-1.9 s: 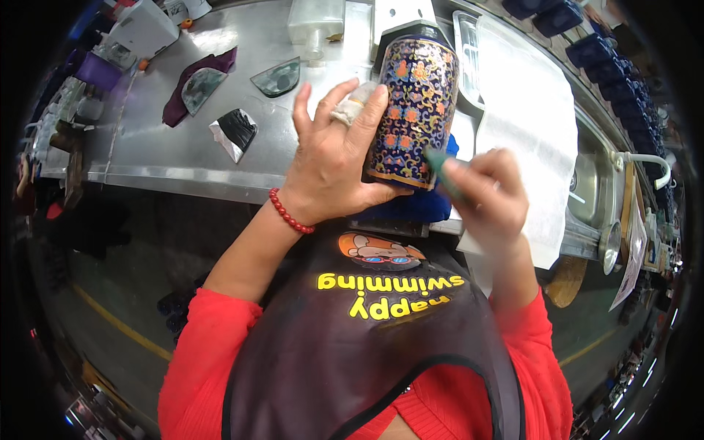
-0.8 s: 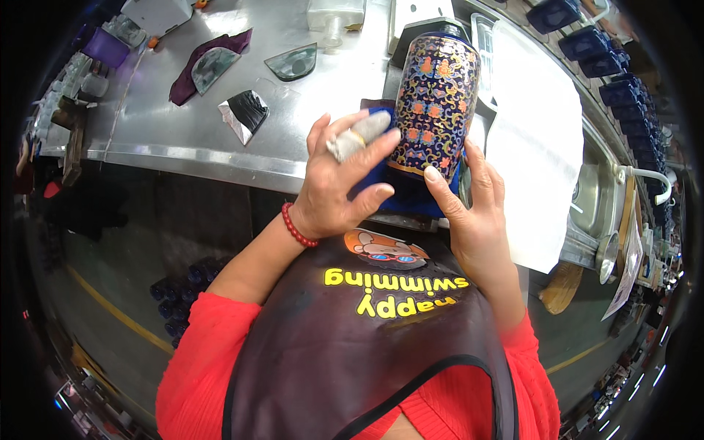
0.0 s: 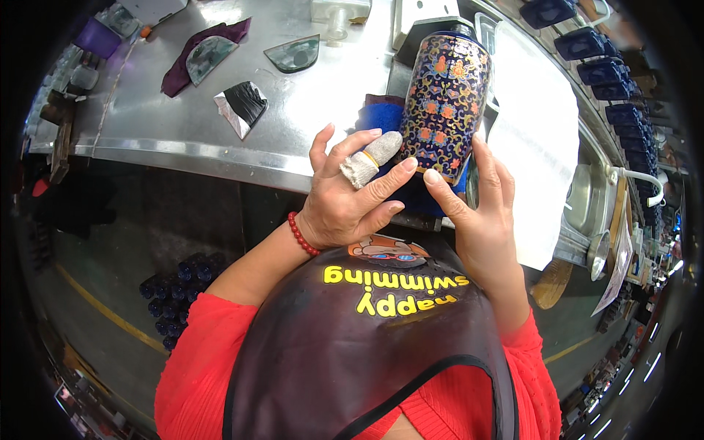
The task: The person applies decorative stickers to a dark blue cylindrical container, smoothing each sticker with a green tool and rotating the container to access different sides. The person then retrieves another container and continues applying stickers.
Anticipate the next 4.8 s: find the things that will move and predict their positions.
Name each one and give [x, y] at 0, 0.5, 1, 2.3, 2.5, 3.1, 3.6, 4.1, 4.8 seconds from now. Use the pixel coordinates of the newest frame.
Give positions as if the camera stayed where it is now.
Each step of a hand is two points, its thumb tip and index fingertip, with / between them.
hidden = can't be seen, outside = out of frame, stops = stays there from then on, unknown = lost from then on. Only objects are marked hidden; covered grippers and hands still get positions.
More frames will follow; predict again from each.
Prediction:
left hand: [401, 205]/[408, 162] [402, 205]/[413, 165] [398, 200]/[410, 163] [417, 157]/[410, 135] [417, 159]/[413, 133] [415, 162]/[408, 130] [408, 159]/[392, 115] [418, 233]/[424, 159] [418, 153]/[408, 133]
right hand: [451, 203]/[428, 173] [451, 202]/[428, 172] [453, 200]/[435, 170] [466, 199]/[448, 161] stops

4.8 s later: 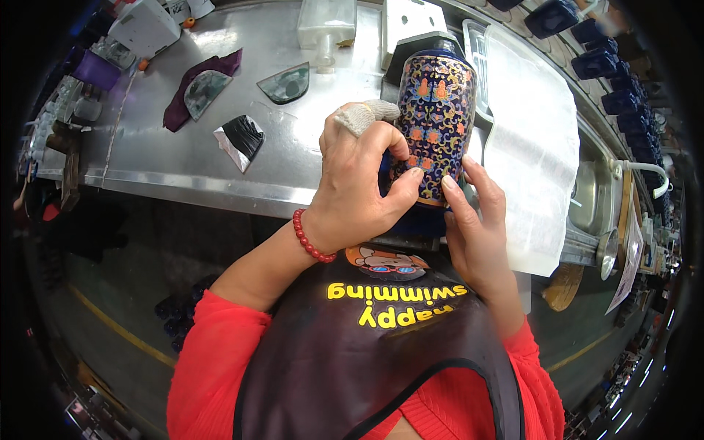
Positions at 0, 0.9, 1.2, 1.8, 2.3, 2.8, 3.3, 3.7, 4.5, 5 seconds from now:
left hand: [409, 177]/[398, 159] [408, 171]/[395, 153] [399, 171]/[390, 150] [406, 172]/[386, 145] [407, 171]/[387, 142] [431, 190]/[412, 108] [442, 175]/[416, 84] [450, 165]/[416, 75] [452, 158]/[420, 63] [447, 117]/[423, 54]

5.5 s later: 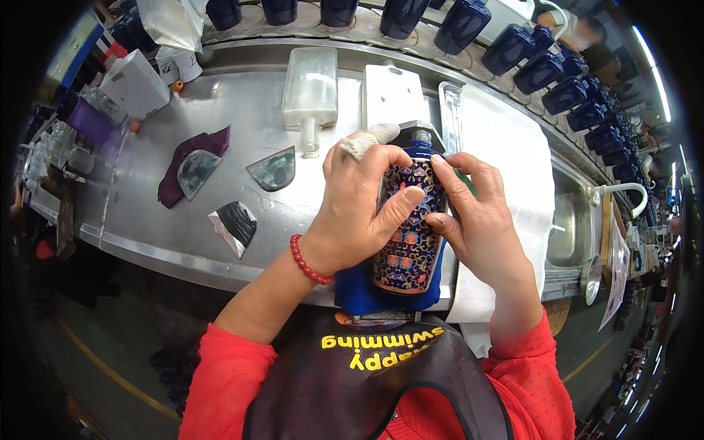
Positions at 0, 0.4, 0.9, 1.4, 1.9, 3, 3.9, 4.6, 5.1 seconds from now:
left hand: [423, 201]/[409, 153] [424, 213]/[413, 160] [420, 225]/[398, 157] [429, 228]/[403, 157] [425, 228]/[402, 159] [424, 248]/[395, 169] [425, 254]/[401, 166] [420, 262]/[396, 171] [424, 279]/[393, 181]

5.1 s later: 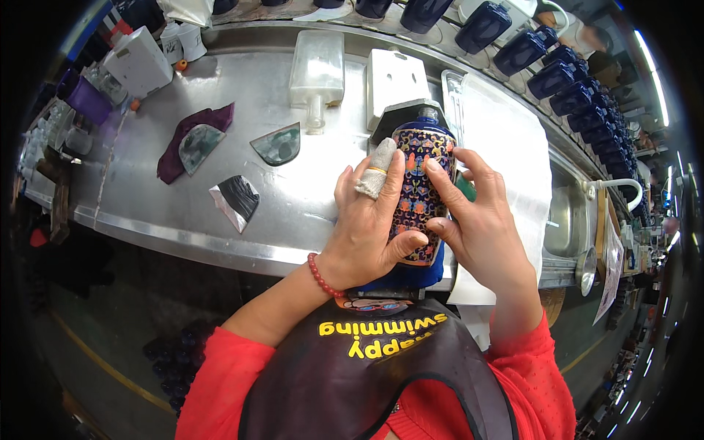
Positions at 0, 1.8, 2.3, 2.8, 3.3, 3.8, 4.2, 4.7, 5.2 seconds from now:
green semicircular scraper: [465, 186] [405, 287] [450, 248] [440, 236] [444, 239] [448, 233] [450, 229] [454, 224] [454, 224]
left hand: [430, 251]/[400, 155] [417, 260]/[376, 176] [407, 262]/[393, 209] [404, 263]/[388, 217] [402, 269]/[391, 220] [413, 278]/[398, 206] [420, 283]/[397, 194] [428, 285]/[405, 193] [432, 278]/[403, 176]
right hand: [431, 223]/[429, 168] [416, 259]/[415, 250] [457, 253]/[457, 239] [453, 246]/[448, 234] [454, 248]/[450, 233] [447, 242]/[437, 208] [437, 248]/[427, 206] [437, 247]/[425, 202] [443, 241]/[429, 193]

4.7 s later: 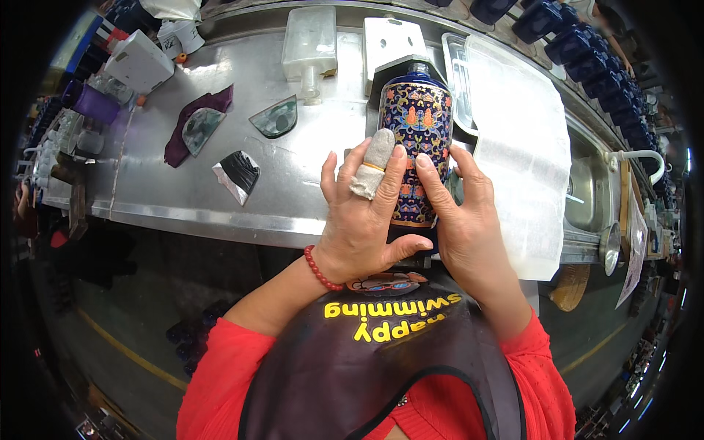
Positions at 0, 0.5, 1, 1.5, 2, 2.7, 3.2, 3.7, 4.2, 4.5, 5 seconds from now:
green semicircular scraper: [455, 187] [455, 187] hidden hidden hidden [446, 209] [463, 221] [431, 254] [458, 228] [462, 226] [442, 217]
left hand: [431, 252]/[400, 153] [434, 244]/[396, 135] [431, 257]/[411, 148] [438, 245]/[435, 174] [435, 260]/[432, 196] [392, 199]/[384, 153] [411, 208]/[379, 141] [381, 233]/[384, 183] [372, 235]/[392, 220] [373, 237]/[394, 221] [403, 223]/[402, 162]
right hand: [442, 212]/[422, 160] [448, 204]/[426, 150] [459, 206]/[446, 143] [451, 213]/[451, 150] [449, 212]/[453, 157] [448, 227]/[450, 213] [453, 224]/[461, 212] [442, 254]/[441, 241] [452, 231]/[460, 219] [453, 229]/[462, 216] [448, 233]/[448, 219]

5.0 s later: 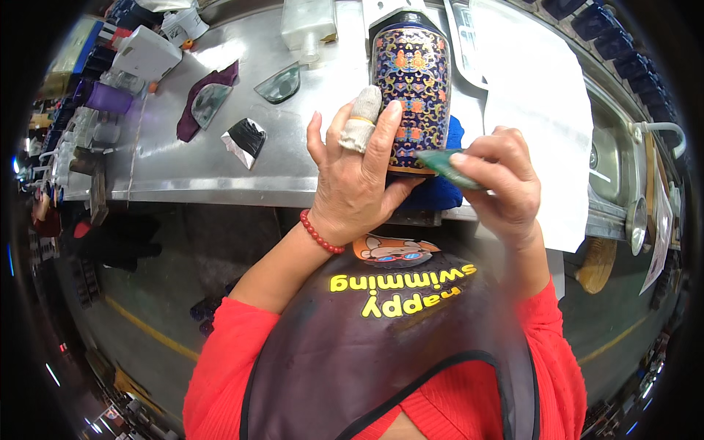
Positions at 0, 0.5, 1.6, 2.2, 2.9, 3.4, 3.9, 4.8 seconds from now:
green semicircular scraper: [449, 167] [437, 206] [439, 213] [466, 174] [463, 174] [463, 180] [450, 180] [449, 179]
left hand: [410, 178]/[399, 109] [410, 179]/[371, 104] [408, 179]/[369, 98] [413, 182]/[378, 93] [400, 190]/[397, 147] [406, 175]/[387, 107] [409, 168]/[375, 91] [407, 167]/[373, 89]
right hand: [457, 186]/[453, 167] [450, 208]/[442, 195] [449, 208]/[446, 199] [453, 159]/[460, 139] [462, 164]/[465, 142] [461, 171]/[466, 146] [446, 173]/[451, 146] [443, 174]/[448, 146]

